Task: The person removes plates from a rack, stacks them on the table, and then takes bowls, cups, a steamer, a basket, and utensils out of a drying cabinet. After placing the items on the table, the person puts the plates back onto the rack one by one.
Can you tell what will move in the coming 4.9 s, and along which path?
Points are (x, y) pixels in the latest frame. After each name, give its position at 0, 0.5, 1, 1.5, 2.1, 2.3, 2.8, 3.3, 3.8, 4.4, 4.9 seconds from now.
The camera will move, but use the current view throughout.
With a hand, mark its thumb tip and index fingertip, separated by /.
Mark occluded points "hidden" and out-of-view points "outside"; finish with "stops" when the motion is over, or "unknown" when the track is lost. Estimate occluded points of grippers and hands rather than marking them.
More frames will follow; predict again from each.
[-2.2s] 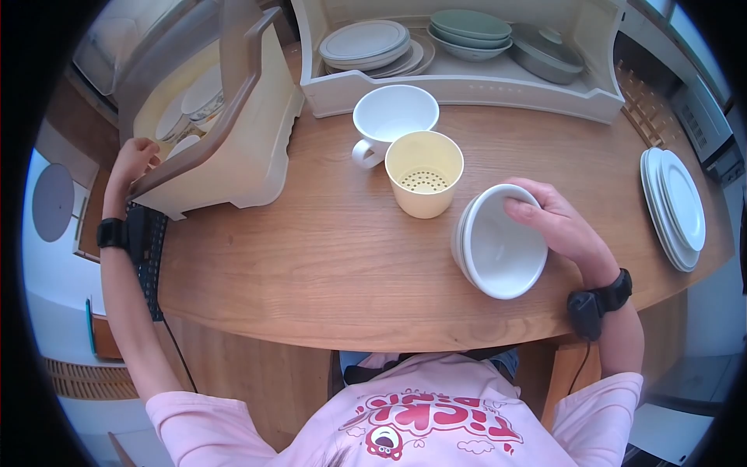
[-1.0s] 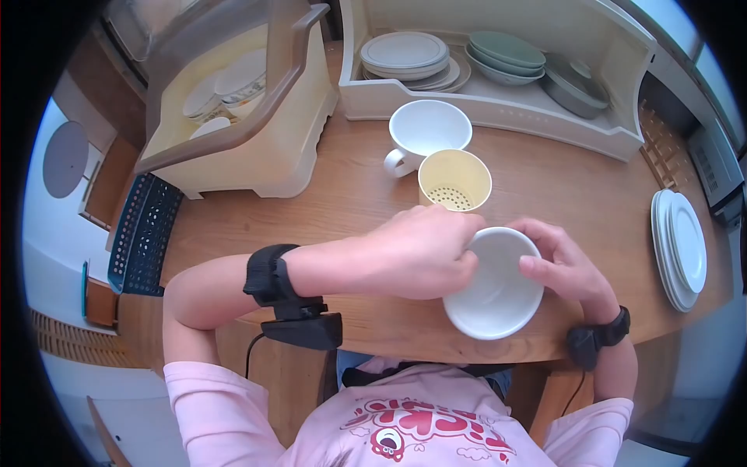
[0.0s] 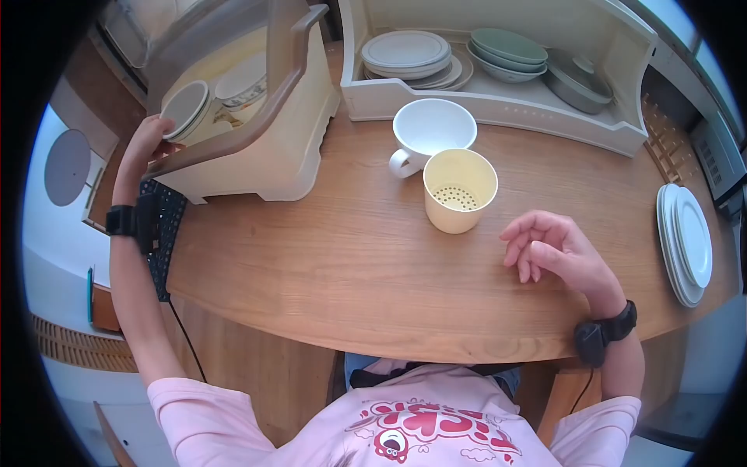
stack of small white bowls: (189, 111) (206, 126) (209, 128) stops
large white cup with handle: (433, 130) (433, 130) (433, 130) (433, 130) (433, 130) (433, 130) (433, 130) (433, 130) (431, 129) (409, 104) (213, 46)
left hand: (170, 123)/(177, 126) (186, 140)/(185, 140) (188, 143)/(187, 145) (195, 144)/(191, 147) (195, 138)/(185, 147) (177, 119)/(173, 129) (226, 83)/(229, 57) (394, 174)/(413, 139) (407, 160)/(404, 149) (373, 145)/(373, 131) (173, 94)/(180, 93)

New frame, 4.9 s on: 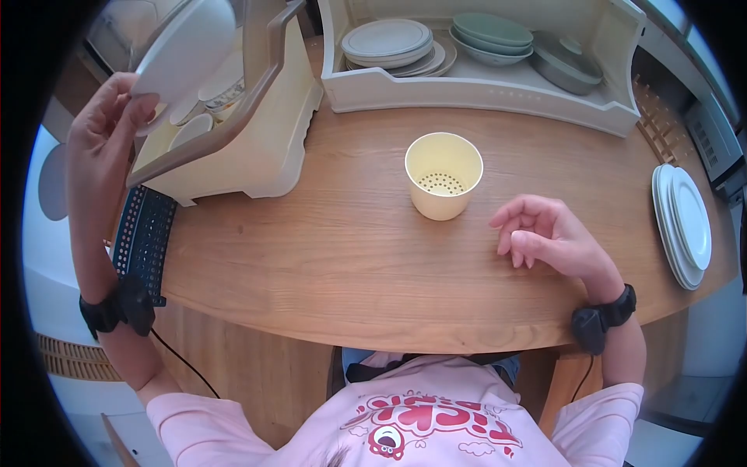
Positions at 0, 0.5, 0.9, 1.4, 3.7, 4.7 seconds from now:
large white cup with handle: (187, 49) (215, 95) (225, 102) (230, 103) hidden hidden
yellow perforated utensil cup: (444, 175) (444, 175) (444, 175) (444, 175) (309, 41) (226, 97)
left hand: (151, 99)/(158, 97) (186, 121)/(188, 118) (206, 128)/(209, 126) (212, 136)/(218, 132) (307, 1)/outside (228, 109)/(229, 76)

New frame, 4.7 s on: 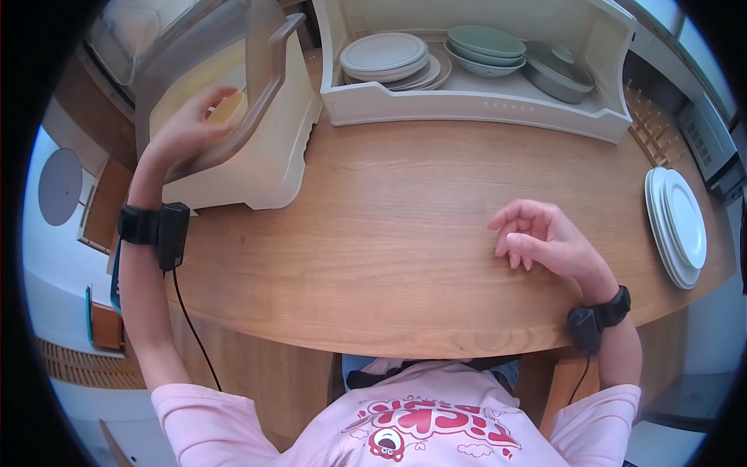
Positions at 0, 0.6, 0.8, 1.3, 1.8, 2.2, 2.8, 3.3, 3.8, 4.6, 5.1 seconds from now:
cream dish cabinet with translucent lid: (236, 126) (236, 126) (236, 126) (230, 117) (229, 118) (214, 122) (192, 117) (197, 122) (208, 120) (234, 75) (246, 62)
left hand: (230, 123)/(231, 90) (221, 96)/(215, 71) (212, 23)/outside outside outside (204, 20)/(217, 23) (189, 115)/(243, 120) (172, 165)/(212, 177) (200, 176)/(198, 184) (235, 97)/(228, 113) (244, 84)/(236, 96)

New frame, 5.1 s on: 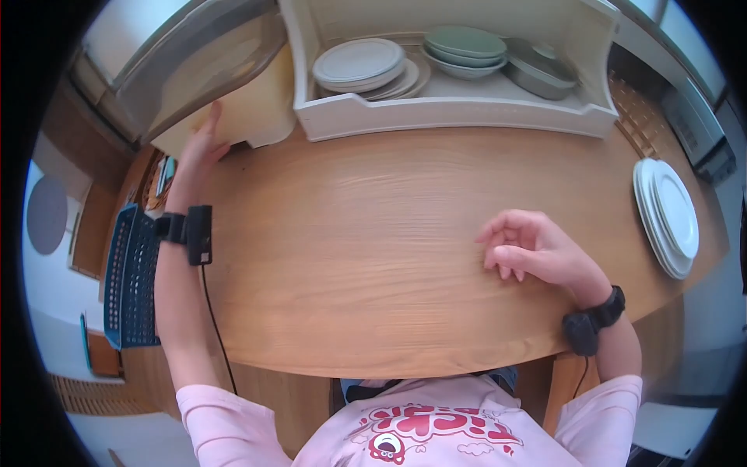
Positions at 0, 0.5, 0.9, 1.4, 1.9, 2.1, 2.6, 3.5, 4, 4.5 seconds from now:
cream dish cabinet with translucent lid: (216, 82) (233, 78) stops
white wide-rimmed plate: (676, 210) (676, 210) (676, 210) (674, 211) (666, 209) (648, 206) (520, 201) (451, 212) stops
stack of large white plates: (661, 222) (661, 222) (661, 222) (659, 221) (648, 218) (629, 218) (505, 224) (448, 239) stops
wooden peg plate rack: (635, 120) (635, 120) (635, 120) (635, 120) (635, 120) (635, 120) (635, 120) (636, 124) (657, 199) (631, 228)
left hand: (217, 103)/(211, 115) (238, 151)/(230, 140) (248, 162)/(230, 150) (314, 178)/(308, 156) (407, 192)/(407, 172) (435, 210)/(435, 185) (445, 188)/(424, 150) (376, 186)/(376, 163) (376, 186)/(375, 163) (374, 187)/(370, 166)
right hand: (493, 250)/(483, 241) (579, 198)/(565, 186) (693, 200)/(699, 203) (693, 214)/(682, 220) (684, 215)/(676, 220) (671, 209)/(665, 211) (578, 184)/(581, 182) (653, 148)/(656, 144) (643, 178)/(642, 176) (605, 241)/(602, 236)

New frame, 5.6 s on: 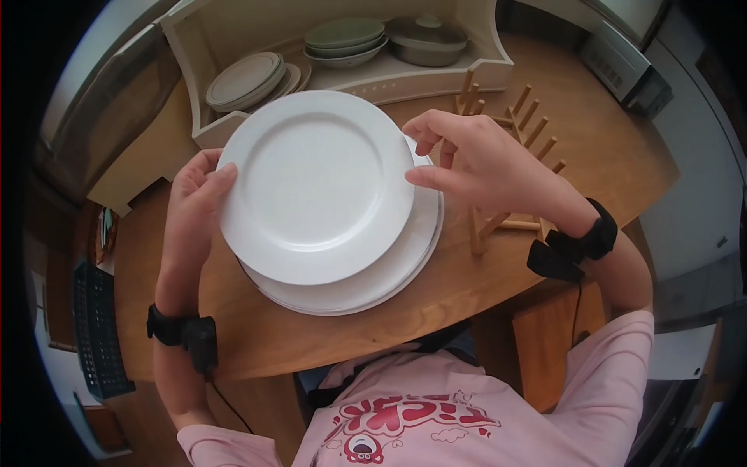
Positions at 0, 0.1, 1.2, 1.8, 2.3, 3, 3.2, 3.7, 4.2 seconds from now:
white wide-rimmed plate: (316, 187) (319, 168) (521, 33) (503, 65) (507, 67) (502, 26) stops
smooth white rimless plate: hidden hidden (351, 226) (351, 226) (351, 226) (320, 197) (313, 191) (376, 83) (523, 48)
left hand: (233, 167)/(242, 159) (224, 152)/(234, 142) (459, 18)/(457, 19) (443, 55)/(440, 56) (399, 68)/(390, 62) (282, 153)/(264, 158) (271, 138)/(259, 149) (300, 37)/(298, 55) (467, 23)/(458, 31)
right hand: (415, 176)/(418, 143) (415, 157)/(418, 136) (588, 49)/(582, 44) (561, 68)/(555, 64) (563, 72)/(558, 68) (562, 66)/(563, 65) (569, 54)/(571, 52) (507, 72)/(494, 79) (574, 63)/(569, 59)

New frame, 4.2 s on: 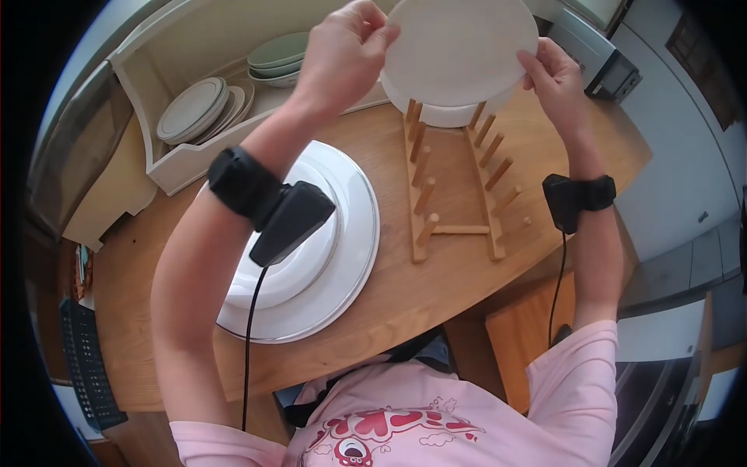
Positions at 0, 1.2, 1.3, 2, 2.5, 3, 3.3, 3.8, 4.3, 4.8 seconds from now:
smooth white rimless plate: (460, 44) (454, 89) stops
small white rimmed plate: (286, 266) (286, 266) (286, 266) (286, 266) (265, 232) (270, 232) stops
left hand: (390, 27)/(382, 37) (346, 93)/(339, 90) (303, 108)/(294, 105) (219, 184)/(209, 197) (228, 196)/(230, 193) (231, 198)/(219, 197) (235, 184)/(217, 182) (375, 63)/(361, 47) (392, 55)/(384, 53) (245, 189)/(230, 178)
right hand: (519, 54)/(513, 50) (508, 85)/(503, 81) (508, 85)/(502, 80) (495, 64)/(497, 58) (491, 77)/(489, 76) (505, 57)/(509, 52) (495, 74)/(492, 74) (498, 80)/(493, 86) (499, 80)/(492, 84) (521, 68)/(521, 60)

